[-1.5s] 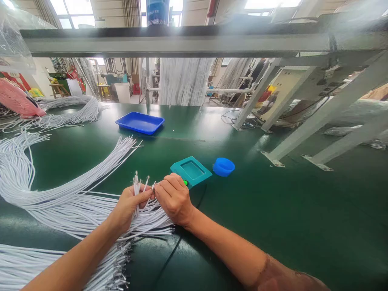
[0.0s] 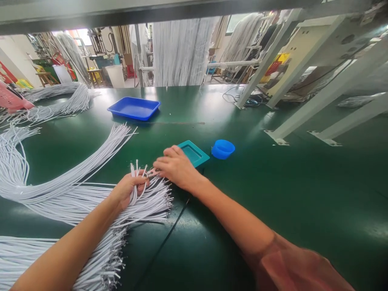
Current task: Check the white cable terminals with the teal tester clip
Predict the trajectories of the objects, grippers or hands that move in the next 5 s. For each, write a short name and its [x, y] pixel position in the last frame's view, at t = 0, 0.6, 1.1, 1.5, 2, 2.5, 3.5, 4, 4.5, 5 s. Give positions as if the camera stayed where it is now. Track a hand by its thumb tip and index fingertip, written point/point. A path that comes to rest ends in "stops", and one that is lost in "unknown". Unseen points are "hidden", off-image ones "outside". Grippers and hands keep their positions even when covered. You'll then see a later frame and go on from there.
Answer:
small bunch of white cables: [135, 179] [130, 180] [129, 178] [127, 178] [127, 180] [128, 181] [131, 182] [134, 180] [132, 181] [125, 182]
left hand: [150, 180]/[147, 176] [144, 178]/[146, 172] [146, 180]/[147, 175] [144, 179]/[144, 178] [144, 183]/[144, 185] [143, 178]/[144, 182] [146, 180]/[144, 171] [148, 182]/[147, 175] [146, 180]/[144, 173] [141, 179]/[146, 176]
right hand: [157, 170]/[156, 166] [169, 152]/[166, 145] [148, 174]/[149, 175] [147, 173]/[146, 173] [142, 181]/[142, 179] [148, 172]/[147, 177] [158, 171]/[156, 168] [157, 171]/[159, 172] [168, 154]/[166, 139] [175, 143]/[167, 141]

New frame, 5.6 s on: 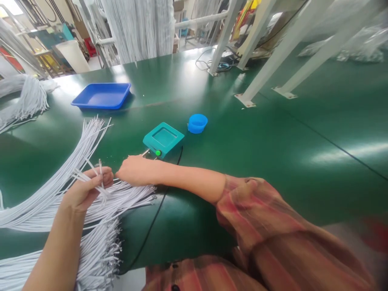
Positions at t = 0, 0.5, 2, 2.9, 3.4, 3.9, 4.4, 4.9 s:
small bunch of white cables: [95, 181] [104, 177] [106, 177] [108, 178] [112, 178] [118, 177] [119, 177] [113, 179]
left hand: [104, 177]/[110, 173] [117, 171]/[117, 171] [118, 172]/[120, 175] [121, 173]/[122, 177] [123, 173]/[125, 163] [131, 175]/[128, 168] [132, 174]/[131, 168] [126, 174]/[129, 168]
right hand: [127, 178]/[128, 182] [132, 204]/[135, 203] [117, 174]/[114, 150] [124, 168]/[125, 172] [129, 168]/[131, 168] [137, 163]/[142, 164] [142, 148]/[136, 134] [141, 145]/[138, 140]

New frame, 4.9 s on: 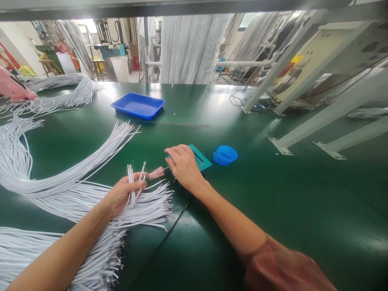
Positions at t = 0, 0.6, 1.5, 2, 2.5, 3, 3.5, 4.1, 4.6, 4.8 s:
small bunch of white cables: [132, 183] [136, 184] [132, 186] [131, 184] [132, 184] [132, 183] [137, 181] [132, 182] [140, 188] [142, 186]
left hand: [146, 182]/[149, 176] [149, 187]/[149, 178] [148, 187]/[147, 190] [145, 182]/[147, 187] [146, 182]/[147, 185] [147, 182]/[146, 172] [150, 182]/[147, 174] [146, 181]/[146, 172] [153, 196]/[152, 201] [151, 192]/[151, 199]
right hand: [167, 158]/[165, 152] [149, 178]/[151, 177] [148, 185]/[145, 184] [150, 176]/[148, 181] [151, 176]/[150, 179] [160, 174]/[156, 172] [157, 174]/[159, 175] [168, 159]/[166, 147] [146, 187]/[146, 183] [147, 183]/[147, 183]

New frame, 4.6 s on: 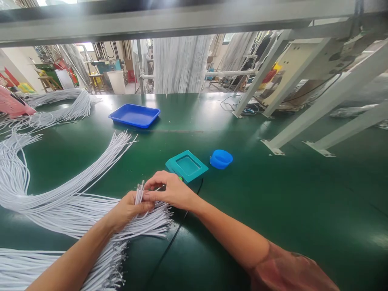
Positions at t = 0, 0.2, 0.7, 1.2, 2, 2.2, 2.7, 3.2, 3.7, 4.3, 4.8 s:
small bunch of white cables: [139, 196] [141, 195] [137, 189] [138, 192] [137, 188] [137, 189] [139, 189] [140, 189] [140, 190] [137, 189] [135, 189]
left hand: [153, 205]/[152, 210] [151, 200]/[151, 208] [146, 192]/[147, 191] [146, 192]/[146, 197] [148, 191]/[147, 190] [149, 190]/[147, 190] [149, 189]/[150, 181] [151, 190]/[149, 183] [151, 191]/[148, 184] [146, 191]/[149, 189] [144, 188]/[147, 195]
right hand: [145, 196]/[145, 191] [146, 191]/[147, 191] [147, 186]/[147, 187] [147, 193]/[144, 185] [149, 182]/[149, 186] [150, 187]/[147, 192] [154, 181]/[152, 181] [155, 183]/[157, 183] [160, 173]/[156, 160] [163, 165]/[159, 161] [149, 185]/[150, 185]

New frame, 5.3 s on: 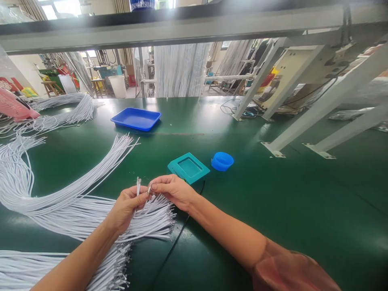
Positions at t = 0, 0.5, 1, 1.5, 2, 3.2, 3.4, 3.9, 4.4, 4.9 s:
small bunch of white cables: [138, 191] [136, 192] [138, 192] [138, 193] [137, 192] [139, 193] [141, 192] [143, 191] stops
left hand: [150, 193]/[152, 195] [148, 192]/[148, 197] [150, 194]/[150, 201] [150, 195]/[149, 202] [149, 191]/[151, 193] [151, 195]/[154, 184] [149, 192]/[152, 185] [151, 192]/[149, 186] [155, 194]/[152, 190] [154, 195]/[152, 189]
right hand: [152, 187]/[150, 187] [152, 198]/[145, 183] [159, 191]/[155, 181] [150, 191]/[151, 189] [154, 185]/[153, 191] [152, 189]/[152, 191] [152, 188]/[154, 194] [164, 182]/[160, 181] [161, 182]/[163, 185] [167, 168]/[167, 154]

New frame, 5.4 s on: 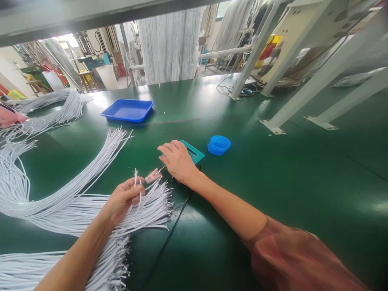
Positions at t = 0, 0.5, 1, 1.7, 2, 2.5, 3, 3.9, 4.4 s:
small bunch of white cables: [136, 184] [138, 185] [131, 186] [128, 186] [129, 188] [131, 187] [133, 185] [139, 185] [141, 184]
left hand: [143, 186]/[146, 182] [146, 191]/[146, 195] [144, 188]/[143, 185] [140, 185]/[141, 191] [142, 189]/[141, 196] [142, 186]/[142, 191] [142, 186]/[142, 190] [146, 187]/[144, 182] [149, 187]/[147, 182]
right hand: [161, 156]/[158, 150] [141, 186]/[145, 185] [141, 180]/[145, 178] [142, 196]/[134, 171] [139, 189]/[140, 186] [144, 179]/[143, 183] [145, 178]/[144, 184] [157, 176]/[159, 178] [156, 175]/[158, 176]

